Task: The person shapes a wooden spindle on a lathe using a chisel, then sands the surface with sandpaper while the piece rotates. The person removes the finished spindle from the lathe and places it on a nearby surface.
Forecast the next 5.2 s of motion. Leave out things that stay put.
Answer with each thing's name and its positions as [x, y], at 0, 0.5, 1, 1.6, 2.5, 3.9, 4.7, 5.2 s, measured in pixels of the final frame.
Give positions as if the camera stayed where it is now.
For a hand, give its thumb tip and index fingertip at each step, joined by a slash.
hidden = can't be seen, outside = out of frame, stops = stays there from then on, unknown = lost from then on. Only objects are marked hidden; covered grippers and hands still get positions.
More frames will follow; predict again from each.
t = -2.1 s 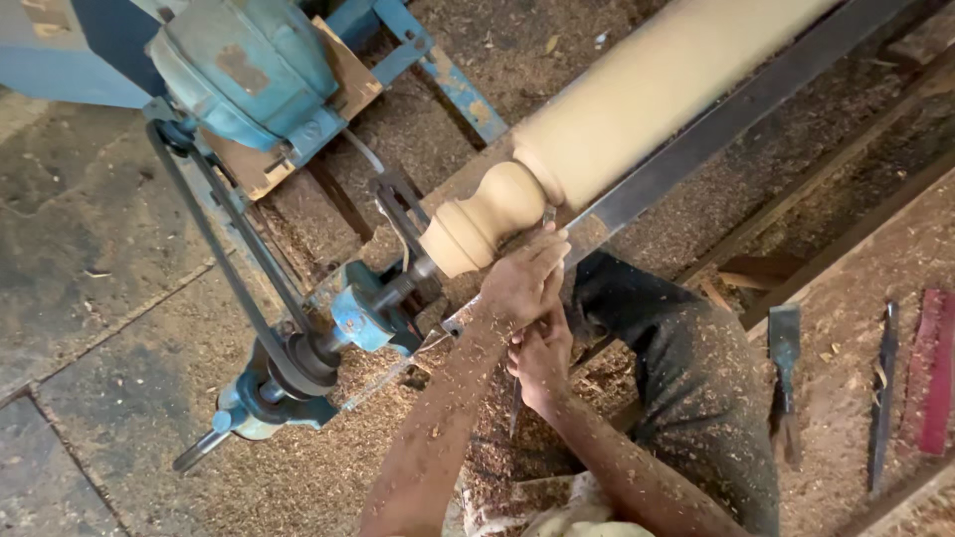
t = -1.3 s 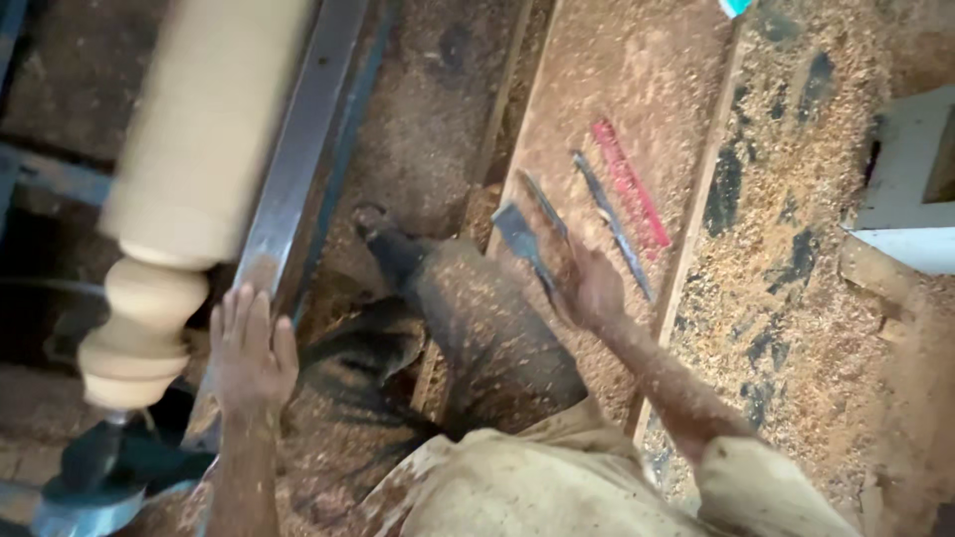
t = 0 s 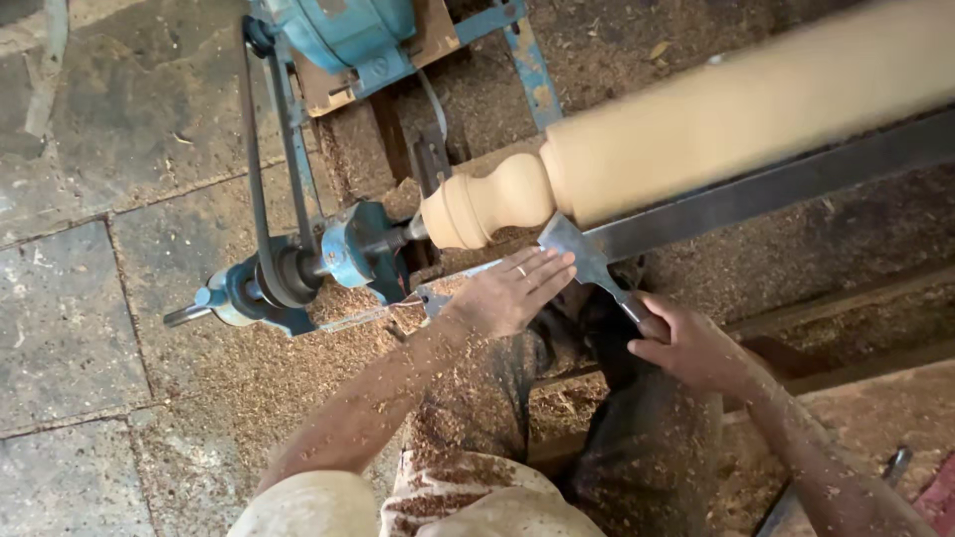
wide flat chisel with wooden handle: [606, 282] [581, 296] [558, 309] [537, 314] [594, 290] [537, 314] [586, 311] [582, 300]
left hand: [538, 298]/[569, 266] [538, 298]/[559, 263] [545, 291]/[552, 262] [540, 286]/[542, 266] [533, 293]/[562, 260] [535, 287]/[539, 262] [525, 308]/[559, 278] [540, 305]/[551, 272]
right hand: [634, 348]/[635, 298] [590, 373]/[611, 312] [551, 381]/[587, 326] [520, 381]/[552, 328] [617, 366]/[628, 303] [516, 379]/[556, 329] [595, 373]/[616, 319] [593, 376]/[610, 309]

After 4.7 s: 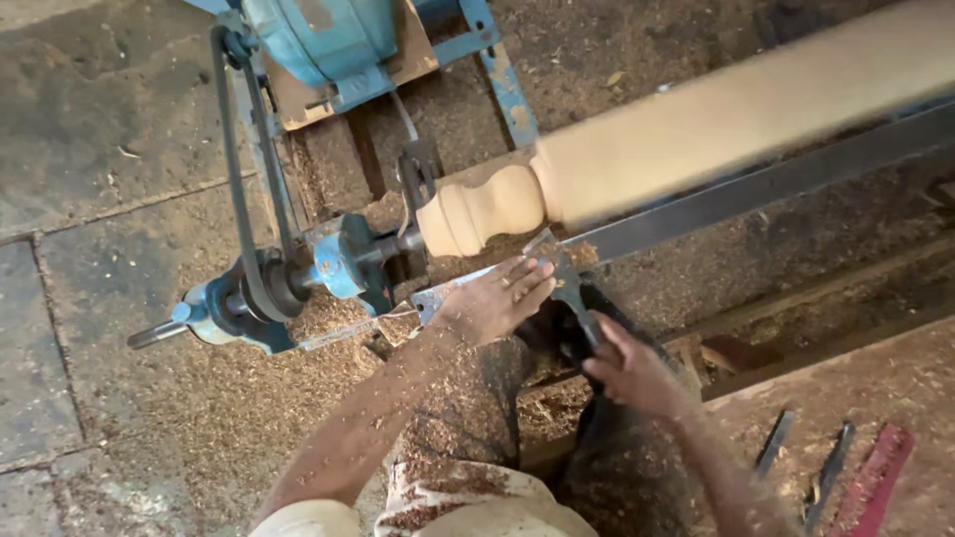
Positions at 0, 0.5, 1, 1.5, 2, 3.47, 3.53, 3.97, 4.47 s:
wide flat chisel with wooden handle: [576, 306] [571, 298] [547, 305] [555, 303] [577, 295] [555, 345] [606, 364] [754, 517] [862, 465]
left hand: [516, 308]/[548, 277] [533, 302]/[543, 269] [534, 294]/[529, 268] [538, 302]/[535, 269] [533, 309]/[547, 268] [499, 352]/[516, 338] [506, 319]/[520, 300] [474, 194]/[470, 134] [465, 362]/[460, 339]
right hand: [588, 363]/[601, 313] [586, 367]/[596, 304] [540, 375]/[565, 314] [556, 370]/[574, 314] [599, 362]/[593, 299] [556, 417]/[578, 364] [585, 437]/[609, 394] [718, 533]/outside [665, 476]/[669, 472]

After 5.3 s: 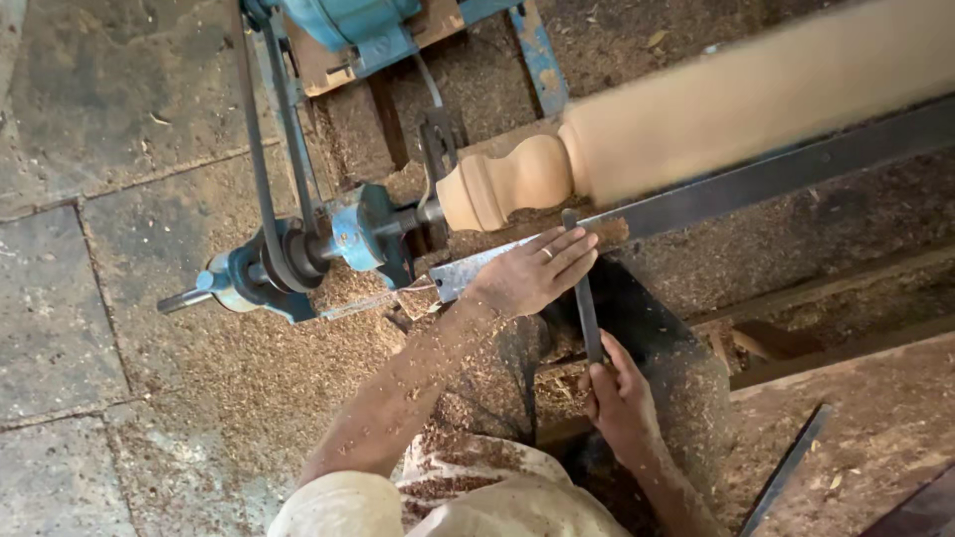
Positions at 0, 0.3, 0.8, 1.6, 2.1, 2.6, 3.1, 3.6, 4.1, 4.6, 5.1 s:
narrow dark steel chisel: [585, 303] [584, 297] [597, 308] [582, 314] [592, 319] [604, 311] [588, 318] [599, 321] [589, 321] [570, 329] [559, 322]
right hand: [595, 368]/[596, 335] [599, 361]/[600, 328] [620, 352]/[612, 317] [592, 360]/[591, 328] [614, 355]/[611, 318] [629, 347]/[625, 309] [603, 355]/[601, 321] [625, 352]/[620, 317] [607, 351]/[606, 317] [585, 354]/[587, 322] [591, 353]/[591, 319]

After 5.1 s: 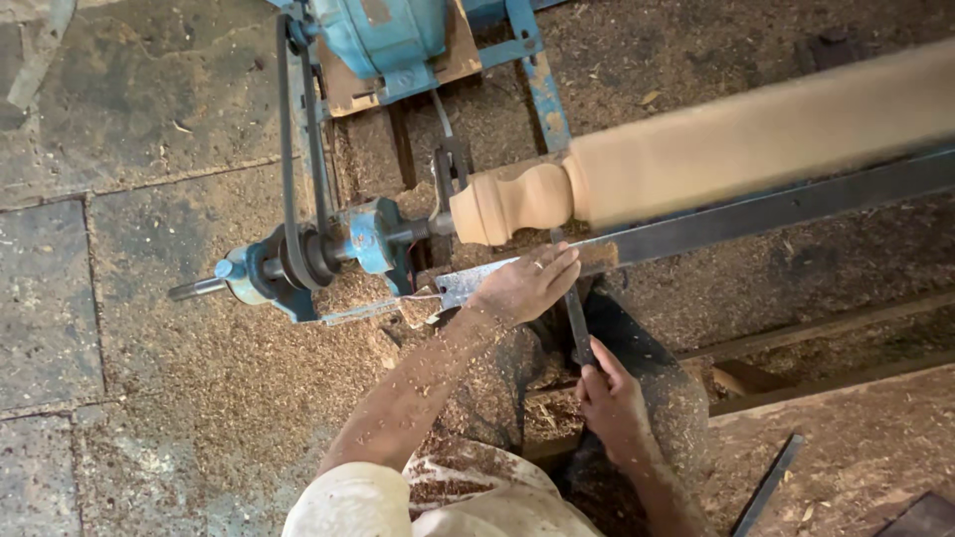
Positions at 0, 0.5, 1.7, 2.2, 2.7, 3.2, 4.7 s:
narrow dark steel chisel: [575, 310] [587, 310] [574, 315] [576, 313] [582, 308] [588, 308] [601, 297]
left hand: [556, 292]/[575, 263] [558, 287]/[576, 259] [555, 285]/[575, 262] [557, 284]/[571, 261] [558, 281]/[570, 256] [552, 280]/[571, 255] [576, 285]/[560, 244]
right hand: [584, 368]/[584, 338] [605, 364]/[603, 332] [585, 370]/[590, 337] [584, 369]/[590, 335] [599, 362]/[600, 325] [607, 356]/[606, 318] [629, 332]/[620, 297]

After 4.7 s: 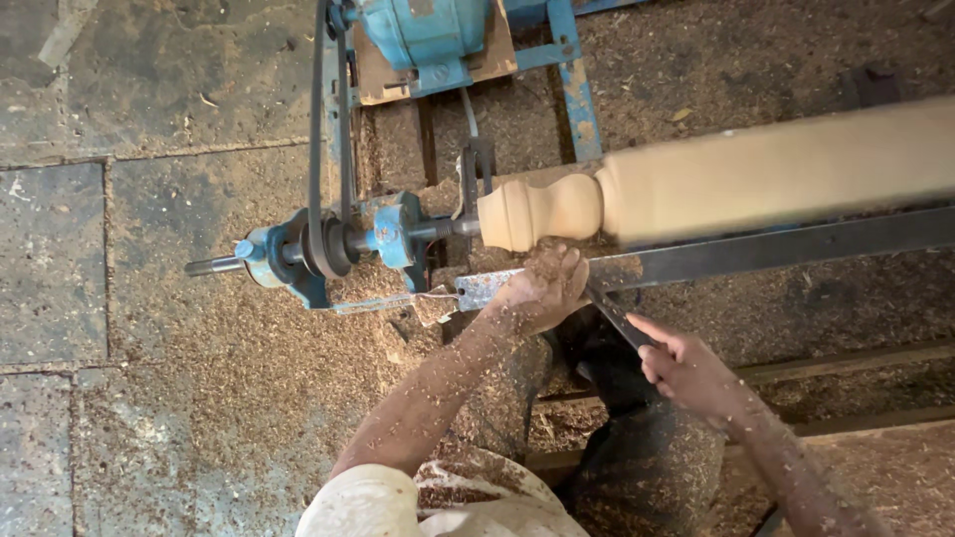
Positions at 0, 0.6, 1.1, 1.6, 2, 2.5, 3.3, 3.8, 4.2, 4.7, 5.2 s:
narrow square-tipped steel chisel: [767, 524] [767, 524] [767, 524] [767, 524] outside [574, 309] [577, 291] stops
narrow dark steel chisel: [615, 316] [620, 301] [678, 380] hidden hidden hidden hidden hidden hidden hidden hidden
left hand: [590, 301]/[579, 258] [590, 306]/[582, 259] [522, 328]/[522, 294] [379, 383]/[373, 361] [479, 358]/[467, 336] [527, 312]/[575, 290] [539, 301]/[570, 272] stops
right hand: [639, 355]/[633, 319] [662, 330]/[647, 298] [692, 448]/[702, 418] outside outside [590, 366]/[582, 368] [594, 356]/[590, 324] stops

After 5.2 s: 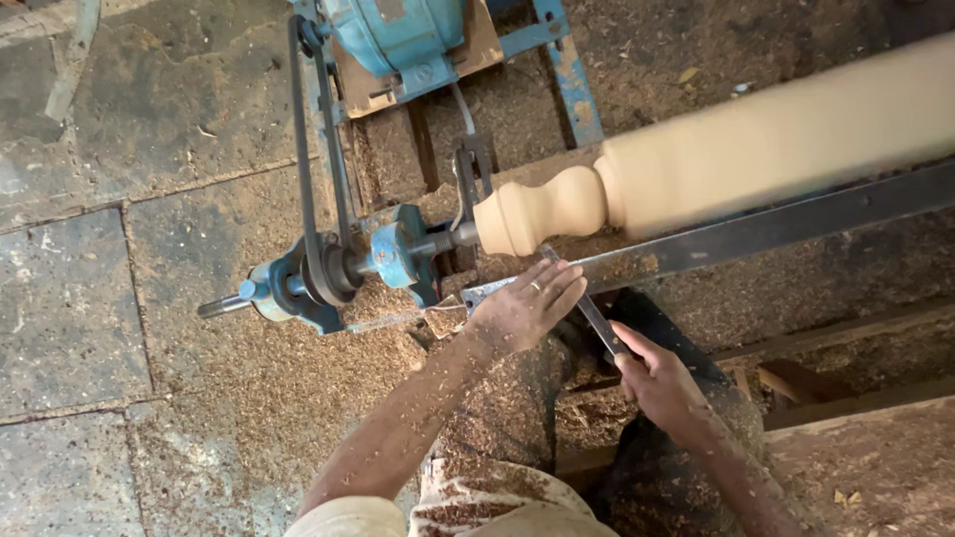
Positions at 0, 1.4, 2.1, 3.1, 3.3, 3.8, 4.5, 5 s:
narrow square-tipped steel chisel: [591, 310] [593, 305] [575, 328] [561, 347] [586, 330] [580, 319] stops
left hand: [554, 313]/[579, 278] [551, 312]/[581, 273] [566, 311]/[564, 290] [556, 324]/[559, 302] [560, 337]/[581, 299] [552, 325]/[574, 291] [548, 319]/[572, 284] [547, 319]/[572, 283]
right hand: [617, 358]/[612, 321] [629, 337]/[618, 305] [591, 367]/[593, 331] [557, 386]/[561, 361] [601, 373]/[587, 362] [594, 367]/[592, 329] [596, 364]/[597, 324] [597, 359]/[594, 324]

